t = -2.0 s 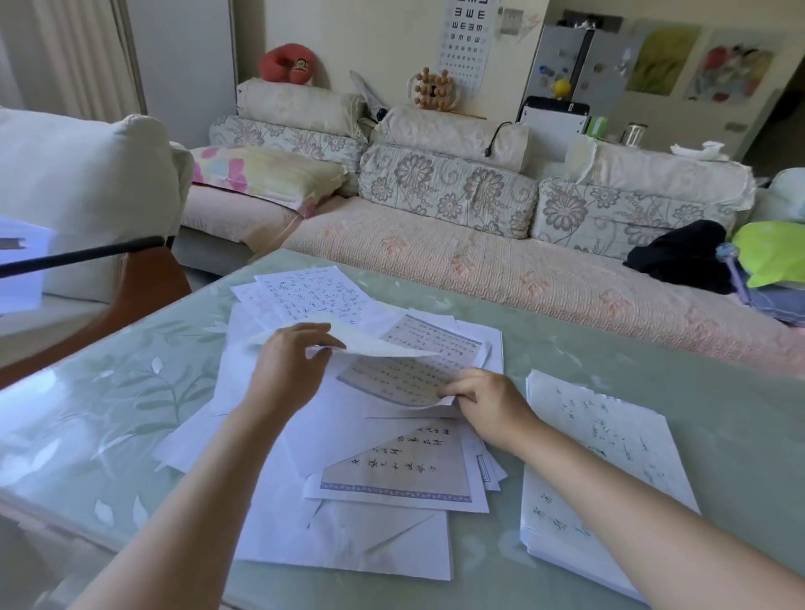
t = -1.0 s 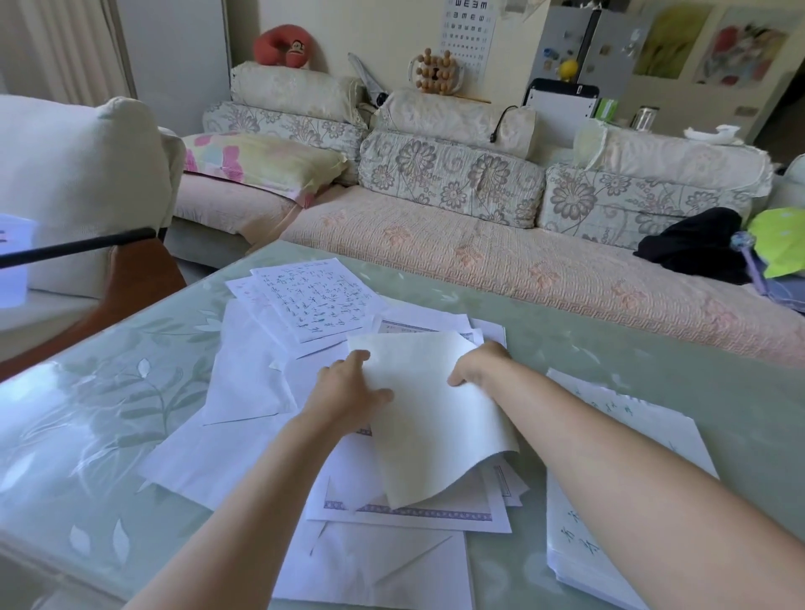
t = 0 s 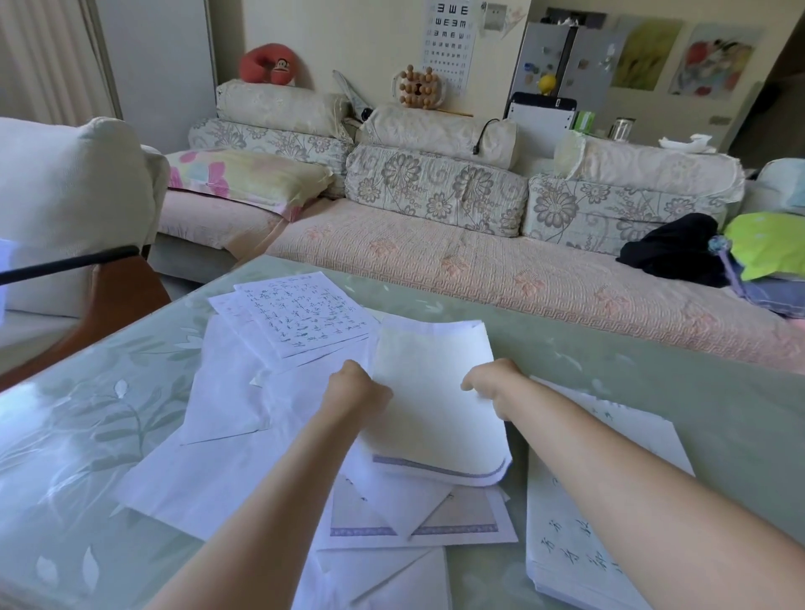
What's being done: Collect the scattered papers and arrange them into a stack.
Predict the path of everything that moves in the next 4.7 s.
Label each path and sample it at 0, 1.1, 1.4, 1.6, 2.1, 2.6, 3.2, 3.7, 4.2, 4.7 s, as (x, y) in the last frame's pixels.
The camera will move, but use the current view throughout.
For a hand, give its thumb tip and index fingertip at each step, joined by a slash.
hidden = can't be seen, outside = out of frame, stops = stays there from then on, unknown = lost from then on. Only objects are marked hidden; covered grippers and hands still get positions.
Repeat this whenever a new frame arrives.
bunch of cream and purple-bordered sheets: (434, 400) (414, 334) (416, 332) (381, 464) (382, 411) (402, 302) (424, 338) (577, 454) (621, 499) (617, 492)
left hand: (380, 392)/(360, 381) (360, 343)/(367, 326) (354, 337)/(359, 300) (337, 428)/(330, 408) (323, 403)/(321, 379) (346, 304)/(334, 279) (353, 336)/(356, 309) (500, 414)/(508, 414) (555, 459)/(550, 455) (514, 441)/(499, 395)
right hand: (465, 388)/(480, 385) (455, 361)/(460, 339) (462, 337)/(476, 308) (453, 409)/(458, 404) (436, 397)/(448, 384) (463, 329)/(465, 306) (475, 354)/(473, 324) (654, 431)/(644, 420) (690, 498)/(681, 486) (601, 446)/(584, 420)

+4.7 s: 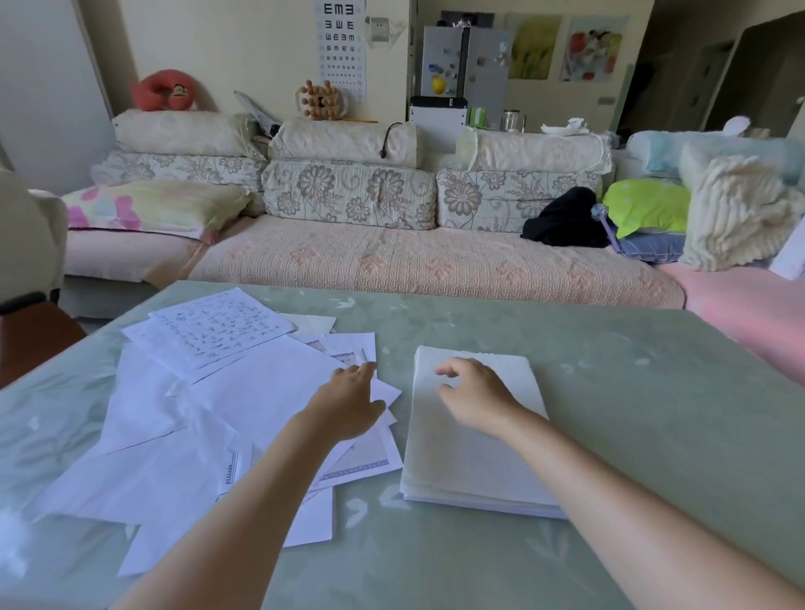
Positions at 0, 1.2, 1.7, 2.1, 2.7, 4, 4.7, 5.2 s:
bunch of white and purple-bordered sheets: (277, 392) (310, 392) (303, 377) (273, 314) (279, 338) (483, 409) stops
left hand: (382, 395)/(373, 362) (251, 404)/(215, 366) (234, 353)/(238, 355) (211, 317)/(201, 293) (216, 350)/(212, 326) (365, 367)/(359, 347) (203, 384)/(193, 366) (174, 374)/(166, 357)
right hand: (445, 384)/(439, 368) (343, 384)/(352, 373) (351, 369)/(350, 365) (338, 336)/(329, 301) (333, 358)/(323, 328) (481, 376)/(486, 353) (197, 375)/(226, 337) (216, 349)/(206, 346)

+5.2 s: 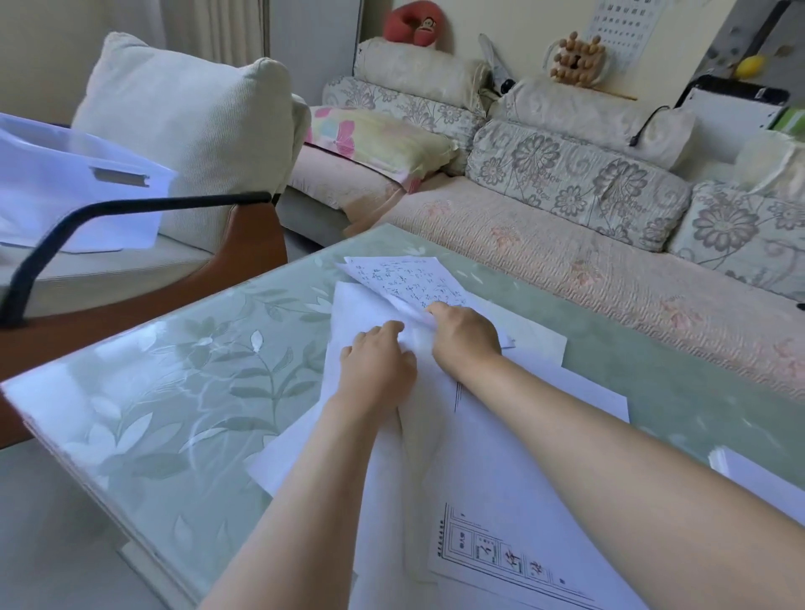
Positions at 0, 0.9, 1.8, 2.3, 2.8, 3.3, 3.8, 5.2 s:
bunch of sheets with green handwriting: (415, 289) (486, 300) (590, 479) (596, 451) (574, 490) (568, 469) (550, 474) (711, 433)
left hand: (404, 347)/(397, 320) (415, 333)/(419, 293) (521, 430)/(497, 432) (507, 430)/(518, 405) (442, 410)/(422, 390) (451, 342)/(446, 377) (489, 397)/(472, 377) (612, 379)/(616, 331)
right hand: (448, 333)/(436, 322) (523, 377)/(524, 357) (647, 513)/(656, 441) (623, 461)/(652, 432) (617, 483)/(622, 460) (599, 467)/(595, 441) (601, 459)/(600, 428) outside

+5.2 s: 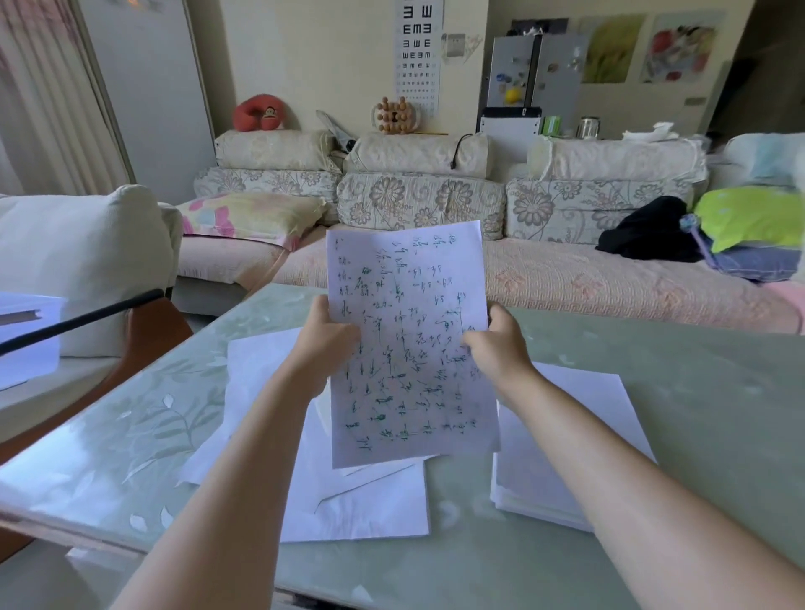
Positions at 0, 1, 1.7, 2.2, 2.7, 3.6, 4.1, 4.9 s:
bunch of sheets with green handwriting: (409, 342) (584, 445) (571, 428) stops
bunch of blank cream sheets: (298, 329) (298, 329) (356, 389) (356, 388) (360, 367) (362, 290) (388, 329) (385, 369)
left hand: (352, 333)/(352, 309) (511, 403)/(489, 385) (350, 402)/(309, 370) (314, 373)/(286, 367) (310, 378)/(308, 377) (327, 317)/(325, 300) (356, 308)/(350, 303) (343, 342)/(344, 325)
right hand: (470, 342)/(469, 327) (644, 426)/(648, 427) (381, 391)/(418, 364) (402, 391)/(415, 378) (427, 370)/(432, 359) (421, 316)/(422, 300) (442, 329)/(448, 309) (430, 358)/(433, 349)

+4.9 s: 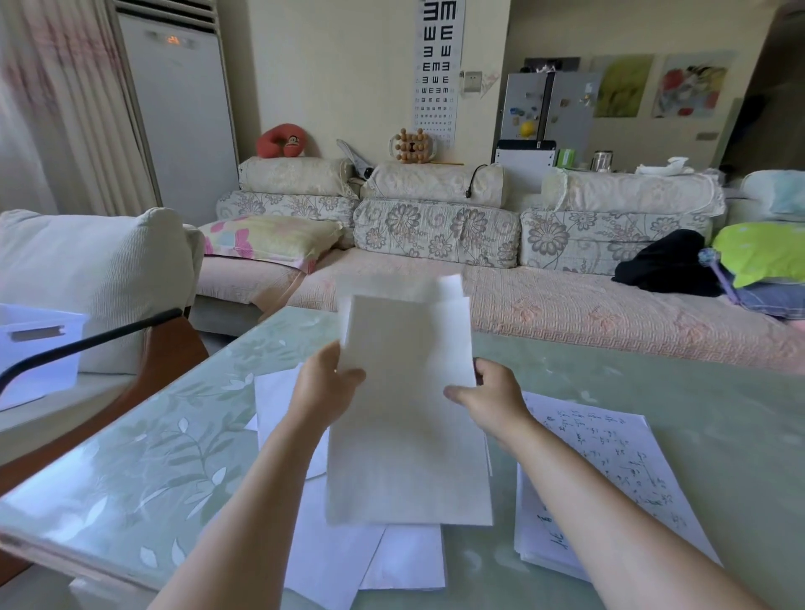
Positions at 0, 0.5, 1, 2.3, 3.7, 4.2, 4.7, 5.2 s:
bunch of blank cream sheets: (406, 405) (410, 362) (434, 345) (597, 475) stops
bunch of blank white sheets: (346, 547) (346, 547) (346, 547) (346, 547) (370, 452) (399, 437) (393, 442) (427, 441)
left hand: (361, 372)/(362, 355) (380, 354)/(355, 331) (382, 319)/(376, 308) (446, 428)/(428, 389) (364, 439)/(371, 437) (341, 419)/(314, 393) (346, 416)/(343, 419) (353, 410)/(338, 402)
right hand: (448, 391)/(452, 382) (446, 364)/(460, 348) (483, 360)/(481, 344) (502, 432)/(495, 422) (417, 408)/(421, 419) (450, 439)/(455, 414) (451, 436)/(450, 434) (462, 423)/(488, 412)

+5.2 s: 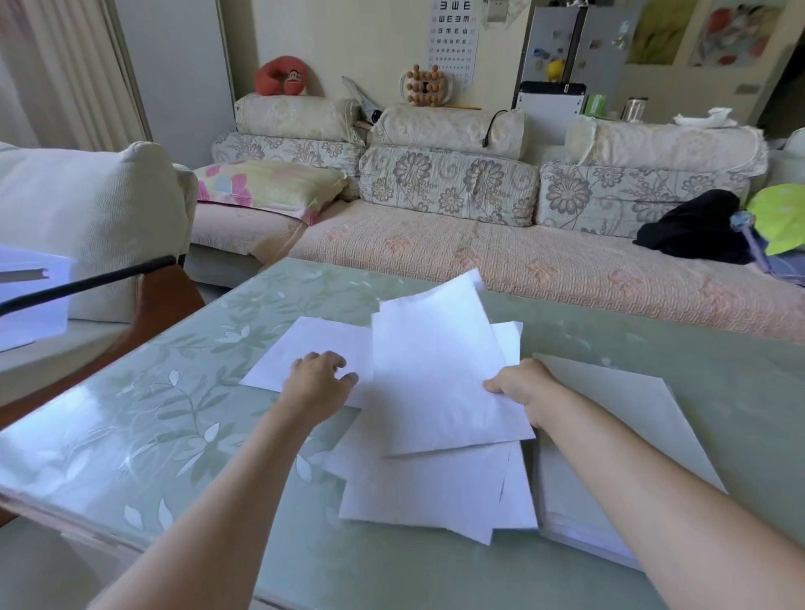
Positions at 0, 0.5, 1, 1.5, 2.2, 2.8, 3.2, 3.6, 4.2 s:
bunch of blank white sheets: (443, 409) (458, 415) (421, 456) (421, 481) (410, 446) (451, 274) (456, 368) (449, 360) (568, 362)
single white sheet: (308, 356) (325, 359) (382, 316) (422, 432) (417, 432) (481, 270) (496, 376) (488, 367) (659, 378)
left hand: (358, 370)/(342, 360) (353, 381)/(329, 368) (316, 338)/(335, 310) (351, 366)/(357, 329) (400, 428)/(346, 380) (393, 291)/(382, 272) (418, 291)/(402, 261) (410, 318)/(394, 291) (496, 361)/(486, 345)
right hand: (476, 388)/(503, 377) (507, 395)/(527, 387) (468, 421)/(474, 409) (472, 405)/(469, 395) (456, 419)/(473, 411) (505, 315)/(510, 298) (515, 320)/(531, 292) (503, 356)/(498, 323) (633, 372)/(624, 356)

